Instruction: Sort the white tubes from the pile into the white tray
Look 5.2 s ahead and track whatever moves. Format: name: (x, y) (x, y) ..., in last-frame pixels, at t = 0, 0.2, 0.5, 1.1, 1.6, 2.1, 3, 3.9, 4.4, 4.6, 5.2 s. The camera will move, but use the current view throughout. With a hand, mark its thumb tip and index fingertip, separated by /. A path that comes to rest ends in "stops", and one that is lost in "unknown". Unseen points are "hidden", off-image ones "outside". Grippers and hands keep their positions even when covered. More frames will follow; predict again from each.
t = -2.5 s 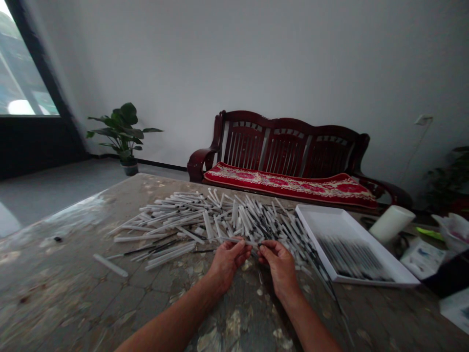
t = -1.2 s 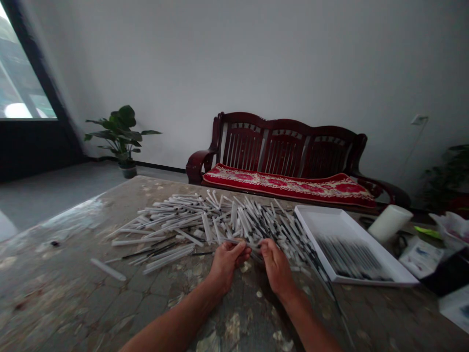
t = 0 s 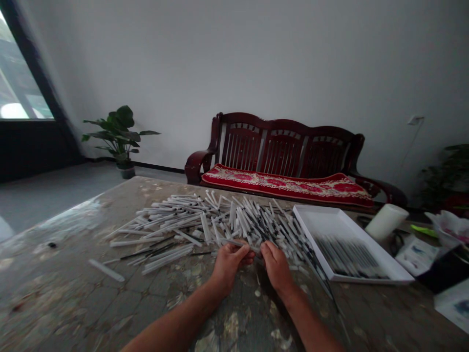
translucent white tube: (248, 245) (248, 245) (245, 269) (245, 245) (247, 245) (251, 242) (252, 244) (270, 263) (331, 236) (332, 250) hidden
left hand: (252, 246)/(248, 248) (253, 247)/(251, 247) (253, 255)/(253, 272) (238, 239)/(236, 238) (241, 236)/(238, 241) (244, 233)/(241, 239) (250, 237)/(246, 240) (266, 271)/(274, 264) (251, 250)/(256, 243) (248, 246)/(251, 240) (250, 245)/(252, 242)
right hand: (262, 244)/(261, 257) (269, 240)/(267, 253) (264, 245)/(260, 254) (267, 245)/(260, 247) (268, 252)/(260, 245) (270, 250)/(261, 242) (265, 251)/(257, 244) (271, 251)/(267, 255) (326, 230)/(325, 233) (324, 241)/(324, 240) (311, 234)/(307, 231)

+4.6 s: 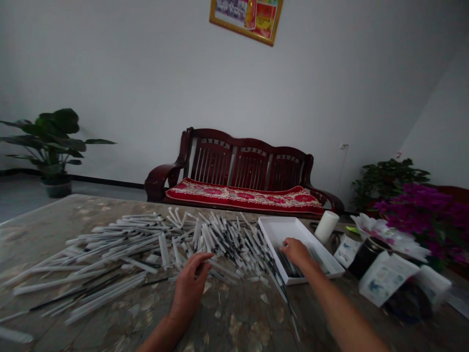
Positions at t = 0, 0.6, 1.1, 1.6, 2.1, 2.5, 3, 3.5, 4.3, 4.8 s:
translucent white tube: hidden hidden hidden hidden hidden (190, 252) (192, 254) (196, 258) (206, 262) (199, 261)
left hand: (209, 264)/(213, 257) (212, 262)/(214, 259) (211, 264)/(216, 262) (207, 262)/(211, 259) (205, 268)/(217, 257) (197, 251)/(199, 251) (199, 250)/(199, 255) (196, 248)/(195, 256) (216, 260)/(213, 263) (206, 255)/(203, 259)
right hand: (282, 249)/(283, 248) (271, 243)/(268, 241) (261, 256)/(260, 257) (222, 250)/(225, 248) (215, 275)/(217, 287) (231, 252)/(233, 248) (236, 255)/(236, 255) (231, 263)/(226, 260) (228, 259)/(223, 249) (236, 245)/(233, 242)

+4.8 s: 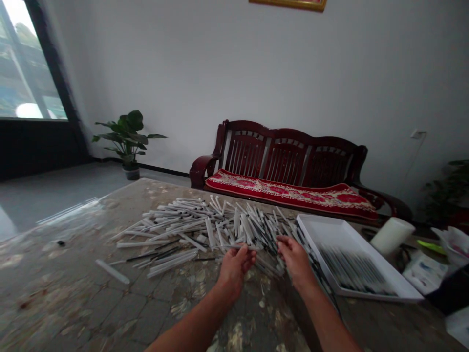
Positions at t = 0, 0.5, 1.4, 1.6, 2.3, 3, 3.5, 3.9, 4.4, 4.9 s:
translucent white tube: (242, 248) (236, 246) (248, 250) (248, 250) (250, 250) (252, 252) (254, 252) (254, 252) (254, 252) (258, 252)
left hand: (248, 244)/(245, 247) (239, 243)/(240, 244) (249, 245)/(247, 247) (250, 246)/(248, 248) (252, 246)/(249, 248) (257, 249)/(253, 252) (257, 249)/(253, 253) (257, 250)/(254, 254) (257, 250)/(254, 253) (264, 255)/(259, 254)
right hand: (278, 240)/(273, 236) (256, 238)/(256, 239) (266, 254)/(266, 251) (265, 255)/(264, 252) (266, 255)/(263, 253) (270, 253)/(267, 268) (270, 253)/(265, 264) (269, 254)/(265, 262) (269, 253)/(266, 266) (274, 251)/(272, 266)

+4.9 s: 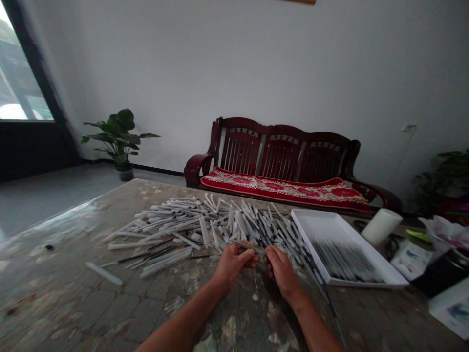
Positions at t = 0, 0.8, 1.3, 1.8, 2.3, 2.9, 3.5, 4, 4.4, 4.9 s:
translucent white tube: (251, 248) (245, 250) (238, 243) (242, 245) (244, 245) (243, 245) (247, 246) (264, 237) (324, 235) (340, 257)
left hand: (256, 250)/(252, 250) (247, 242)/(244, 249) (233, 235)/(231, 240) (234, 235)/(232, 240) (236, 235)/(233, 240) (241, 237)/(238, 242) (243, 240)/(242, 241) (249, 246)/(243, 246) (237, 236)/(236, 239) (237, 237)/(237, 240)
right hand: (267, 247)/(265, 261) (282, 258)/(276, 256) (257, 243)/(255, 242) (259, 249)/(255, 246) (260, 252)/(255, 250) (256, 251)/(252, 251) (257, 250)/(260, 255) (264, 239)/(263, 235) (314, 229)/(310, 230) (338, 253)/(340, 254)

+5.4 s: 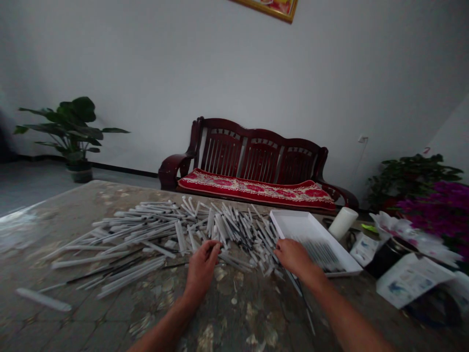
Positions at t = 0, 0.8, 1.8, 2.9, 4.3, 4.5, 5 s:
left hand: (221, 245)/(222, 247) (211, 238)/(215, 242) (194, 239)/(196, 242) (208, 240)/(209, 244) (203, 237)/(204, 239) (207, 237)/(206, 240) (211, 239)/(209, 243)
right hand: (279, 248)/(279, 251) (241, 261)/(238, 258) (218, 255)/(212, 259) (244, 237)/(244, 236) (217, 249)/(214, 251) (221, 248)/(217, 249) (230, 256)/(222, 257)

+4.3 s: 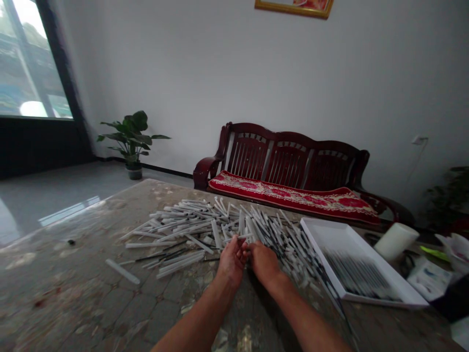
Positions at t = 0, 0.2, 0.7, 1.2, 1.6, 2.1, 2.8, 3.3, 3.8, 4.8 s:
translucent white tube: (240, 243) (242, 243) (247, 244) (254, 246) (256, 247) (257, 248) (258, 249) (259, 250) stops
left hand: (237, 237)/(239, 239) (241, 238)/(240, 240) (244, 240)/(242, 243) (250, 243)/(249, 247) (252, 245)/(252, 248) (253, 245)/(252, 249) (259, 245)/(254, 247) (259, 246)/(255, 250) stops
right hand: (250, 250)/(246, 252) (253, 250)/(249, 251) (263, 259)/(254, 259) (276, 251)/(276, 248) (276, 251)/(279, 249) (276, 252)/(278, 251) (277, 256)/(274, 248) (280, 256)/(276, 245) (277, 258)/(274, 259) (277, 256)/(274, 266)

